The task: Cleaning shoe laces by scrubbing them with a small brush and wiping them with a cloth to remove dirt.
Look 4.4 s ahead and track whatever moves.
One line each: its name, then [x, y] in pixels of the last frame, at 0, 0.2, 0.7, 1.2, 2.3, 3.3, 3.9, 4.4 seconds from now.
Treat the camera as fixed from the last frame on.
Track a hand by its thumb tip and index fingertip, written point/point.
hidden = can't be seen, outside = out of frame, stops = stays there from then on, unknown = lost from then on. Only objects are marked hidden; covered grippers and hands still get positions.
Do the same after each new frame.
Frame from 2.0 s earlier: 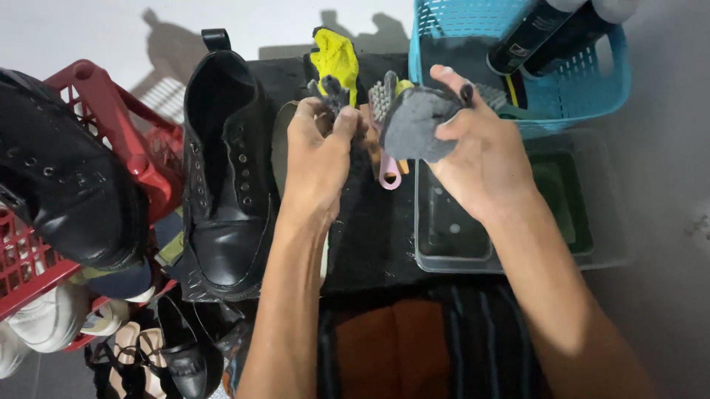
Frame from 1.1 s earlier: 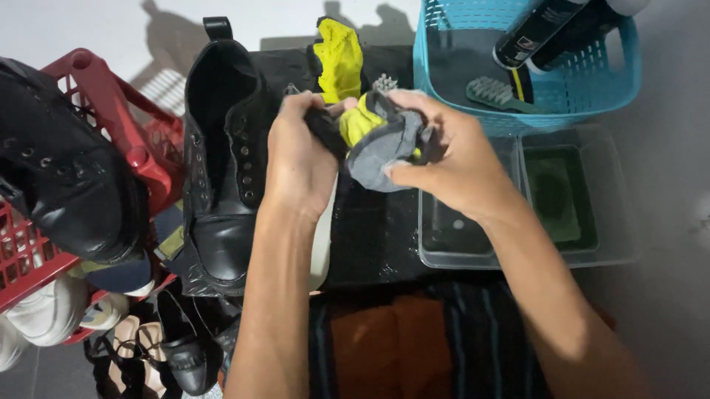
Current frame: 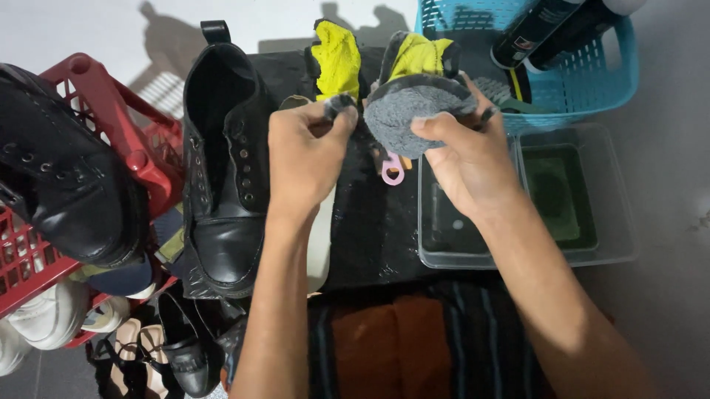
grey and yellow cloth: [416, 98] [418, 95] [394, 118] [399, 146] [407, 125] [400, 166] [428, 84] [435, 78]
bundled black shoelace: [339, 106] [338, 107] [331, 110] [339, 116] [356, 95] [343, 89] [372, 122] [388, 134]
left hand: [351, 109]/[352, 133] [350, 105]/[363, 109] [335, 95]/[353, 91] [344, 98]/[364, 110] [371, 105]/[390, 116] [357, 94]/[402, 113] [388, 133]/[398, 165] [388, 150]/[382, 169]
right hand: [416, 119]/[423, 84] [407, 122]/[426, 77] [393, 152]/[390, 112] [412, 161]/[400, 132] [421, 141]/[435, 132] [419, 165]/[391, 139] [430, 108]/[442, 68] [430, 99]/[449, 60]

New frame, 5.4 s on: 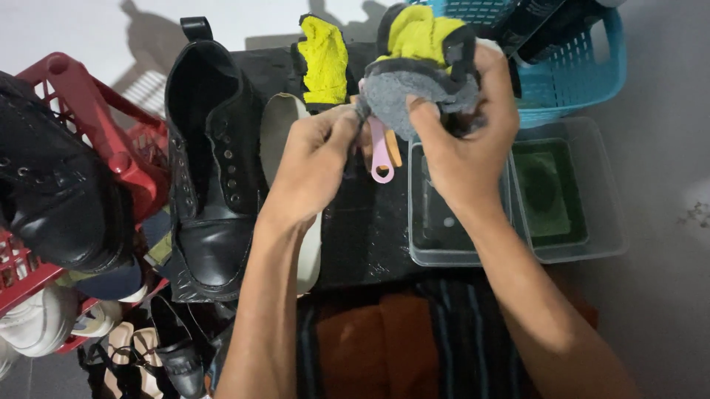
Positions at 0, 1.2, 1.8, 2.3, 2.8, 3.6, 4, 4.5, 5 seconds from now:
grey and yellow cloth: [419, 72] [399, 80] [423, 69] [388, 90] [392, 95] [424, 116] [445, 108] [381, 111] [422, 75]
bundled black shoelace: [361, 114] [344, 111] [356, 127] [348, 151] [308, 91] [315, 119] [321, 124] [326, 112] [331, 127]
left hand: [356, 111]/[365, 154] [353, 105]/[356, 99] [356, 107]/[366, 122] [341, 128]/[353, 105] [319, 93]/[338, 78] [317, 85]/[346, 98] [321, 98]/[365, 76] [341, 88]/[380, 64] [327, 83]/[372, 58]
right hand: [417, 95]/[442, 57] [401, 107]/[422, 70] [422, 91]/[448, 54] [386, 115]/[408, 79] [394, 120]/[406, 84] [430, 124]/[444, 117] [459, 114]/[467, 107] [393, 132]/[402, 97] [427, 96]/[454, 52]

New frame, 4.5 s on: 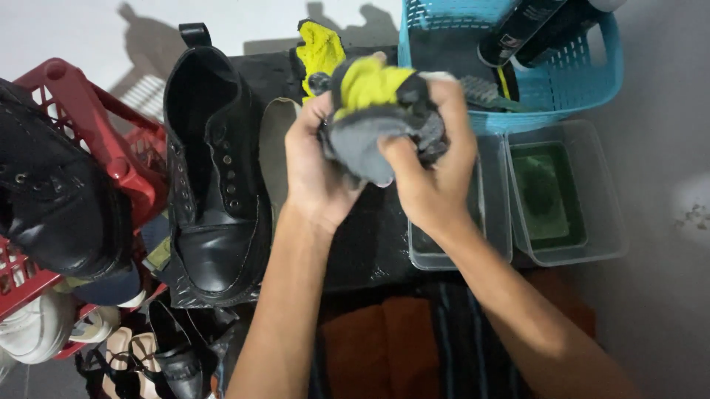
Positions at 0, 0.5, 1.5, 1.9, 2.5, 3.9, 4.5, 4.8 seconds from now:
grey and yellow cloth: [380, 116] [421, 81] [408, 81] [386, 112] [385, 118] [378, 166] [386, 93] [368, 136]
bundled black shoelace: [325, 116] [330, 132] [343, 144] [336, 154] [337, 148] [326, 121] [339, 139] [321, 111]
left hand: [340, 93]/[379, 69] [326, 88]/[371, 63] [347, 97]/[342, 120] [328, 94]/[348, 101] [331, 89]/[352, 100] [338, 73]/[384, 64] [344, 81]/[364, 84] [331, 88]/[361, 90]
right hand: [392, 137]/[401, 102] [426, 102]/[453, 58] [413, 96]/[440, 67] [403, 107]/[408, 98] [396, 108]/[402, 101] [368, 161]/[377, 118] [389, 104]/[409, 62] [370, 158]/[400, 119]

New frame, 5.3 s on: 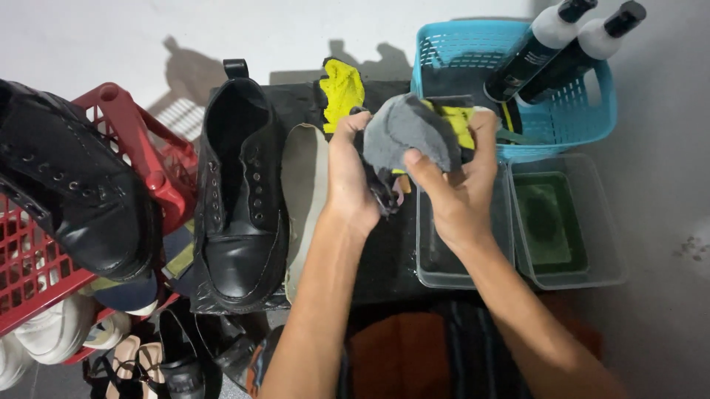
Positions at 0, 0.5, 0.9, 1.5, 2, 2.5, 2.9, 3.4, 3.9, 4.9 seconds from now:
grey and yellow cloth: [410, 133] [413, 129] [411, 142] [388, 164] [383, 204] [379, 198] [386, 188] [402, 211] [440, 212] [419, 172]
bundled black shoelace: [377, 183] [383, 194] [388, 203] [362, 177] [341, 156] [343, 159] [353, 159] [358, 165] [381, 177] [391, 215]
left hand: [374, 117]/[389, 134] [374, 106]/[398, 118] [366, 130]/[389, 135] [351, 131]/[370, 136] [337, 127]/[382, 122] [346, 136]/[387, 137] [357, 139]/[385, 142] [360, 129]/[403, 130] [375, 120]/[428, 117] [382, 139]/[409, 146]
right hand: [416, 148]/[448, 122] [415, 136]/[436, 100] [379, 175]/[445, 92] [363, 190]/[385, 124] [377, 238]/[359, 171] [372, 231]/[357, 178] [375, 203]/[367, 157] [402, 231]/[376, 187] [440, 224]/[417, 187] [403, 174]/[430, 130]

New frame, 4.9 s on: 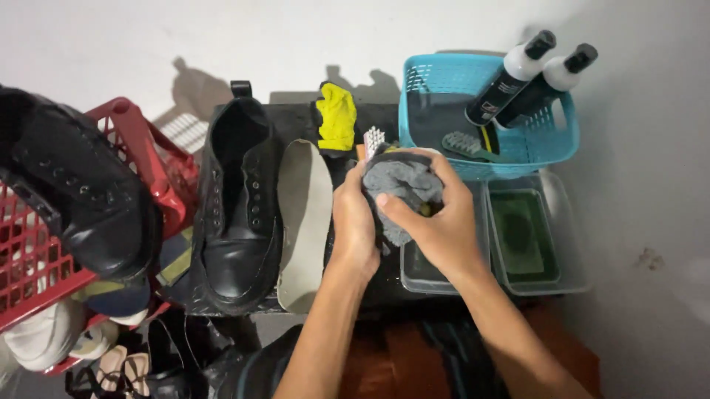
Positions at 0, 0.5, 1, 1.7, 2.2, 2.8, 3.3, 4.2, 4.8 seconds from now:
grey and yellow cloth: [402, 188] [402, 190] [410, 178] [423, 161] [409, 172] [411, 176] [419, 175] [392, 206] [396, 200]
bundled black shoelace: [376, 227] [380, 235] [382, 229] [368, 198] [361, 206] [369, 210] [370, 209] [352, 196] [359, 215]
left hand: [369, 158]/[394, 164] [363, 153]/[386, 165] [376, 154]/[397, 163] [352, 149]/[380, 164] [354, 148]/[378, 158] [364, 150]/[386, 164] [366, 157]/[386, 172] [344, 156]/[378, 155] [353, 164]/[381, 162]
right hand: [388, 190]/[412, 151] [385, 193]/[409, 147] [385, 190]/[421, 144] [395, 172]/[446, 125] [400, 192]/[432, 140] [402, 197]/[442, 152] [414, 191]/[445, 173] [373, 225]/[391, 159] [380, 215]/[424, 162]

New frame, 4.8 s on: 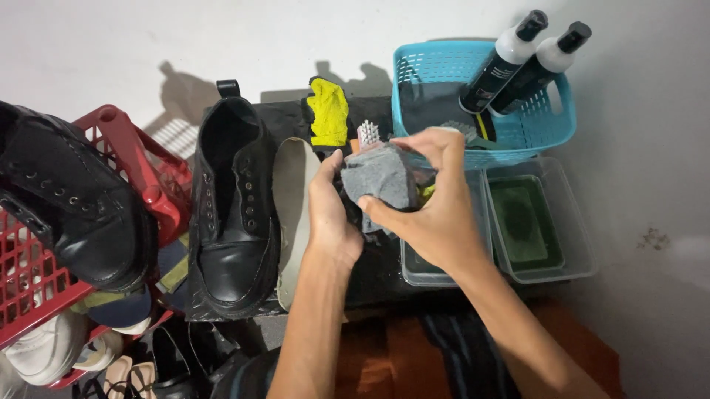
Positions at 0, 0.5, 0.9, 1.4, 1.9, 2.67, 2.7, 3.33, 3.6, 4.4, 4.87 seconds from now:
grey and yellow cloth: [383, 185] [380, 206] [389, 175] [400, 163] [395, 162] [387, 169] [395, 163] [401, 157] [381, 187] [403, 162] [397, 155]
bundled black shoelace: [349, 205] [332, 178] [343, 181] [355, 182] [354, 178] [360, 192] [359, 186] [358, 182] [335, 168] [350, 182] [344, 177]
left hand: [341, 153]/[368, 150] [327, 151]/[373, 140] [321, 150]/[361, 146] [305, 129]/[377, 146] [290, 148]/[374, 151] [289, 152]/[373, 155] [288, 153]/[371, 156] [282, 152]/[375, 142] [273, 154]/[360, 148] [269, 157]/[347, 153] [267, 152]/[344, 158]
right hand: [367, 202]/[408, 145] [373, 187]/[375, 179] [379, 161]/[406, 141] [393, 164]/[433, 139] [420, 136]/[406, 141] [418, 143]/[400, 141] [425, 137]/[402, 133] [396, 166]/[426, 149] [387, 191]/[409, 168] [426, 149]/[434, 144] [390, 158]/[409, 131]

